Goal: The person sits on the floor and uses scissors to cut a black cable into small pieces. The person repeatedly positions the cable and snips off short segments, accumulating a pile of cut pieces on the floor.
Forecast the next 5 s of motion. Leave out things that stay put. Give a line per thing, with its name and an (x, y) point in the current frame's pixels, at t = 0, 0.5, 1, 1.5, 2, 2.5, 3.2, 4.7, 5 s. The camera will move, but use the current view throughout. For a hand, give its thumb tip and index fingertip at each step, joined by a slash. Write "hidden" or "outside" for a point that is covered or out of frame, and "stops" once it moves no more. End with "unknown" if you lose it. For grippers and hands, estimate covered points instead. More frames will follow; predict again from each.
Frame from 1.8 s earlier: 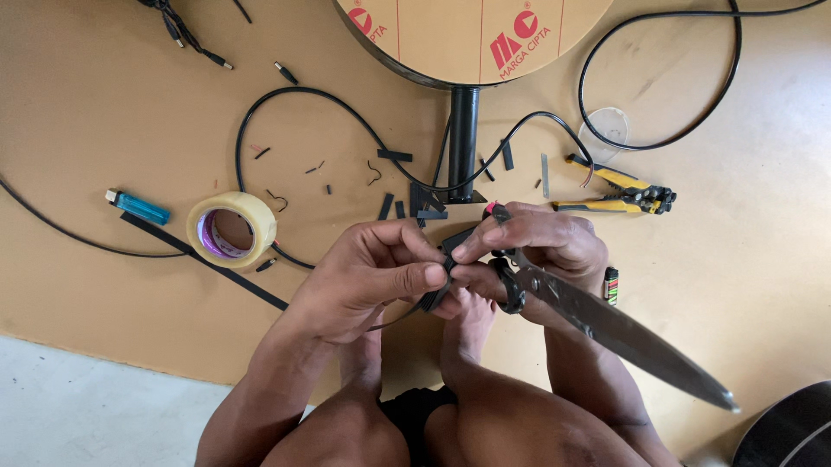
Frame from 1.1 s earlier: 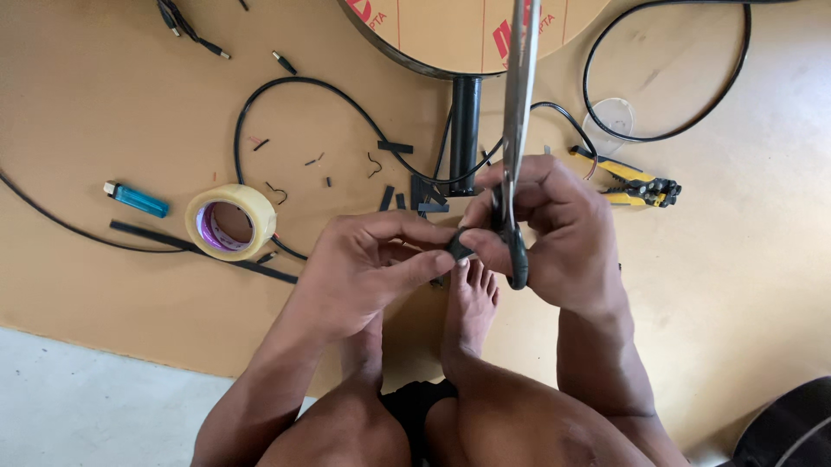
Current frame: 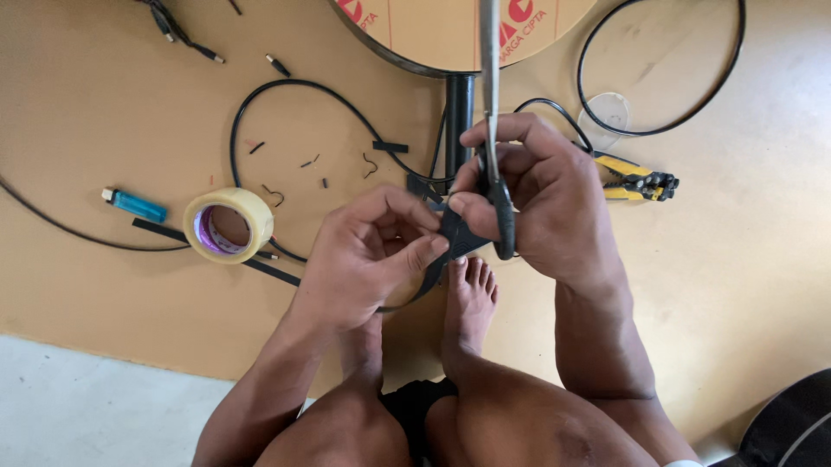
large black-handled scissors: (491, 130) (490, 123) (487, 120) (515, 123) (509, 273) (498, 272) (513, 277) (553, 235) (487, 140)
long flat black strip: (403, 305) (421, 308) (418, 316) (417, 314) (419, 327) (422, 335) (376, 352) (363, 397) (404, 351)
stack of short black strips: (451, 231) (447, 238) (447, 238) (440, 215) (447, 222) (450, 224) (427, 204) (479, 294) (455, 246)
left hand: (443, 244)/(432, 231) (433, 274)/(464, 227) (434, 278)/(468, 232) (425, 283)/(457, 222) (429, 295)/(466, 226) (428, 299)/(468, 234) (413, 286)/(445, 224) (430, 348)/(488, 313) (433, 299)/(477, 262)
right hand: (452, 204)/(466, 143) (456, 199)/(469, 136) (455, 201)/(467, 139) (510, 224)/(495, 146) (568, 338)/(514, 282) (542, 326)/(502, 275) (567, 338)/(529, 288) (511, 297)/(506, 242) (467, 234)/(474, 175)

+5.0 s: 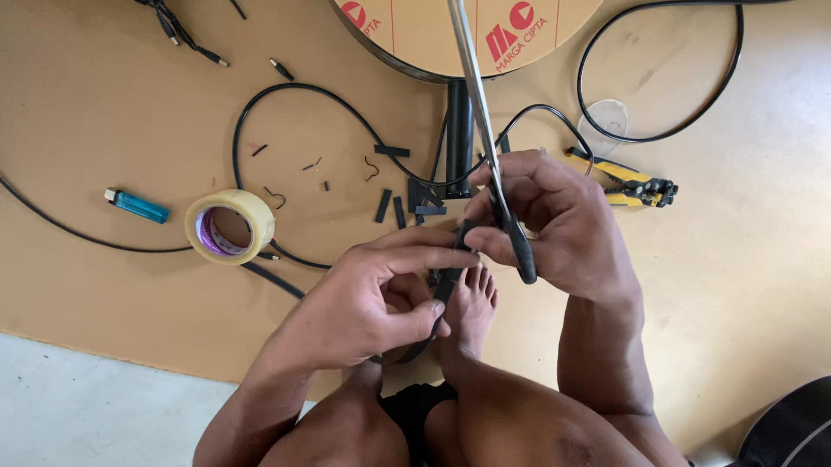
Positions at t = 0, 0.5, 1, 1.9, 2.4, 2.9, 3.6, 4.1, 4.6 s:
large black-handled scissors: (490, 149) (539, 162) (518, 199) (533, 274) (534, 267) (507, 264) (514, 283) (479, 246) (472, 165)
long flat black strip: (405, 357) (278, 272) (394, 316) (280, 296) (383, 328) (383, 323) (383, 321) (368, 330) (391, 309)
stack of short black strips: (457, 253) (422, 247) (441, 263) (441, 273) (435, 286) (431, 288) (431, 292) (423, 291) (448, 248)
left hand: (435, 305)/(478, 269) (425, 258)/(414, 174) (432, 265)/(429, 253) (437, 280)/(428, 269) (433, 281)/(428, 272) (433, 280)/(426, 270) (435, 282)/(431, 275) (431, 276)/(428, 272) (440, 267)/(435, 246)
right hand: (468, 241)/(476, 183) (483, 250)/(507, 196) (458, 263)/(485, 213) (457, 280)/(495, 233) (459, 280)/(495, 231) (455, 280)/(468, 225) (459, 288)/(481, 241) (447, 275)/(463, 219) (452, 241)/(462, 180)

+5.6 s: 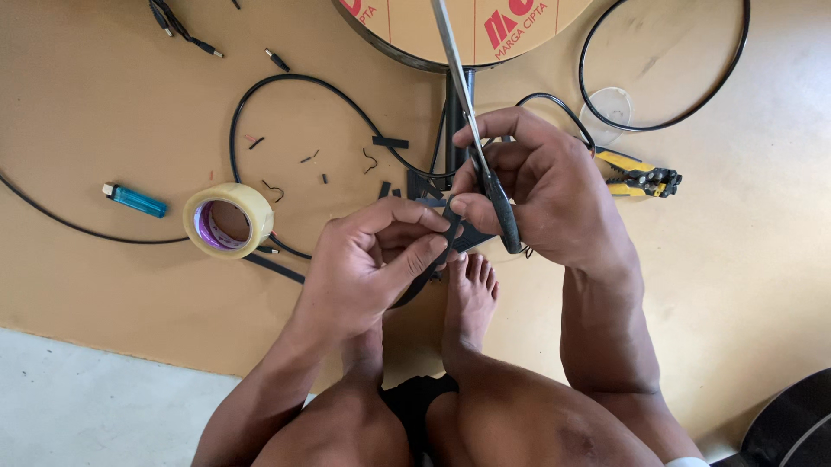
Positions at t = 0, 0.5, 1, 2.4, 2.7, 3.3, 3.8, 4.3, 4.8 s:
large black-handled scissors: (473, 130) (493, 149) (531, 237) (477, 138) (484, 142) (476, 142) (474, 140) (486, 134) (555, 279)
long flat black strip: (405, 296) (287, 275) (292, 261) (418, 338) (425, 326) (417, 325) (411, 334) (417, 328) (405, 324)
stack of short black strips: (451, 223) (452, 237) (462, 262) (443, 250) (445, 253) (442, 227) (440, 226) (439, 242) (423, 223)
left hand: (441, 244)/(441, 231) (444, 258)/(453, 263) (439, 276)/(461, 283) (418, 277)/(461, 245) (415, 270)/(462, 247) (450, 260)/(461, 256) (444, 257)/(467, 245) (427, 283)/(465, 242) (412, 285)/(450, 222)
right hand: (455, 206)/(456, 145) (462, 242)/(471, 169) (470, 287)/(498, 208) (453, 221)/(456, 159) (455, 221)/(461, 158) (448, 220)/(458, 158) (447, 219)/(458, 158) (454, 205)/(465, 142) (615, 340)/(558, 277)

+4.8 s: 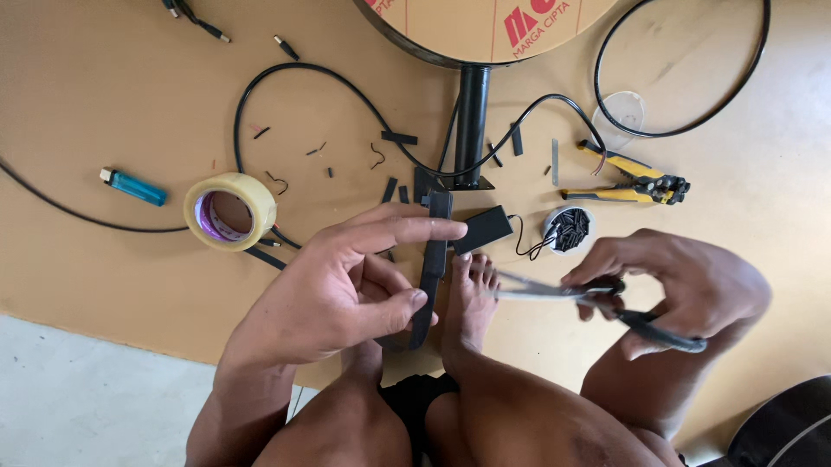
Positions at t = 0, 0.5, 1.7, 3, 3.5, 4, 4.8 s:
large black-handled scissors: (565, 293) (505, 290) (558, 285) (506, 225) (482, 220) (493, 222) (532, 225)
long flat black strip: (417, 340) (429, 349) (386, 347) (250, 270) (477, 205) stops
stack of short black strips: (438, 236) (455, 246) (409, 202) (436, 287) (439, 313) (442, 315) (448, 315)
left hand: (424, 298)/(465, 236) (433, 310)/(481, 245) (407, 278)/(433, 207) (436, 307)/(442, 238) (435, 334)/(436, 304) (454, 357)/(444, 297) (463, 355)/(444, 283)
right hand: (624, 359)/(567, 291) (555, 346)/(509, 286) (596, 348)/(561, 292) (453, 311)/(469, 241) (442, 319)/(448, 247) (503, 316)/(457, 250) (475, 320)/(481, 245)

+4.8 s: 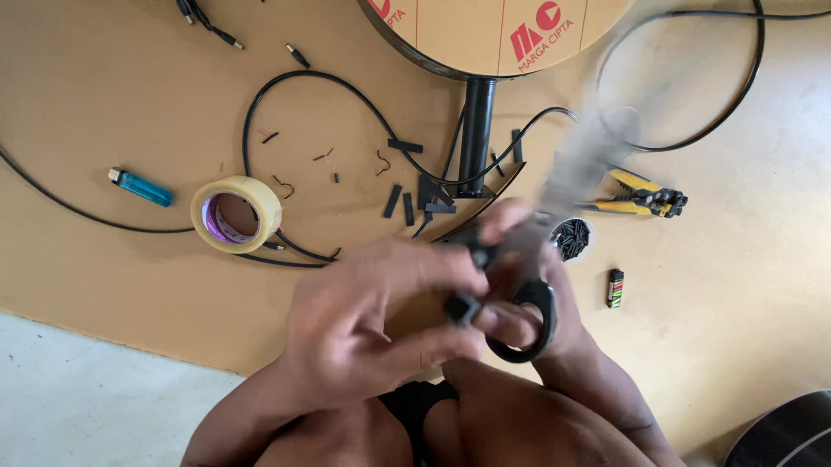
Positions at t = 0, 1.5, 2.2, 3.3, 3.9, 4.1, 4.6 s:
large black-handled scissors: (543, 223) (649, 260) (553, 237) (491, 194) (486, 244) (472, 247) (479, 246)
stack of short black strips: (461, 307) (486, 278) (447, 266) (417, 251) (426, 285) stops
left hand: (478, 344)/(461, 274) (459, 290)/(452, 285) (445, 280)/(438, 268) (430, 251)/(425, 253) (439, 270)/(444, 295) (439, 269)/(431, 290) (441, 269)/(444, 294)
right hand: (486, 315)/(492, 242) (501, 283)/(581, 242) (462, 277)/(516, 228) (446, 252)/(476, 194) (456, 285)/(475, 230) (454, 282)/(473, 229) (451, 279)/(477, 231)

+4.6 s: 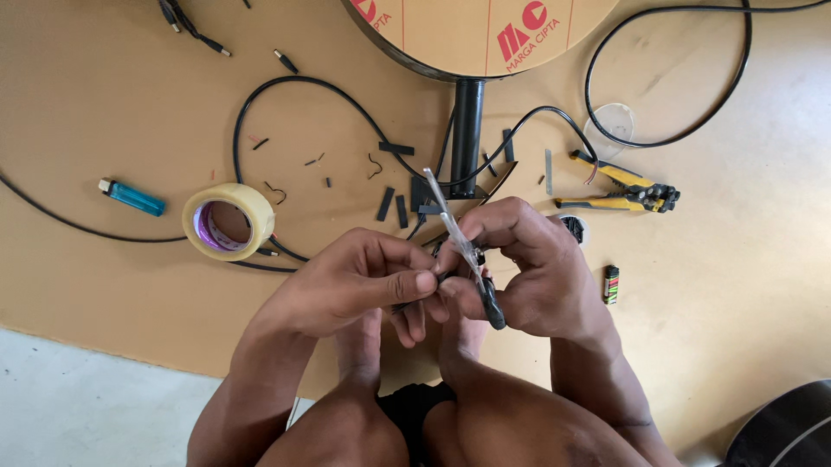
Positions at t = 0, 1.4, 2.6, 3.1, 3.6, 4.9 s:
large black-handled scissors: (470, 256) (524, 172) (442, 262) (441, 262) (439, 264) (427, 256)
stack of short black strips: (418, 294) (440, 252) (383, 248) (375, 251) (376, 249) (370, 238)
left hand: (433, 279)/(438, 303) (441, 269)/(430, 244) (401, 248)/(401, 245) (399, 250)/(401, 248) (400, 245)/(403, 249) (390, 233)/(392, 237)
right hand: (443, 288)/(467, 241) (467, 246)/(495, 194) (441, 341)/(420, 256) (441, 339)/(418, 257) (437, 336)/(413, 261) (428, 308)/(422, 278)

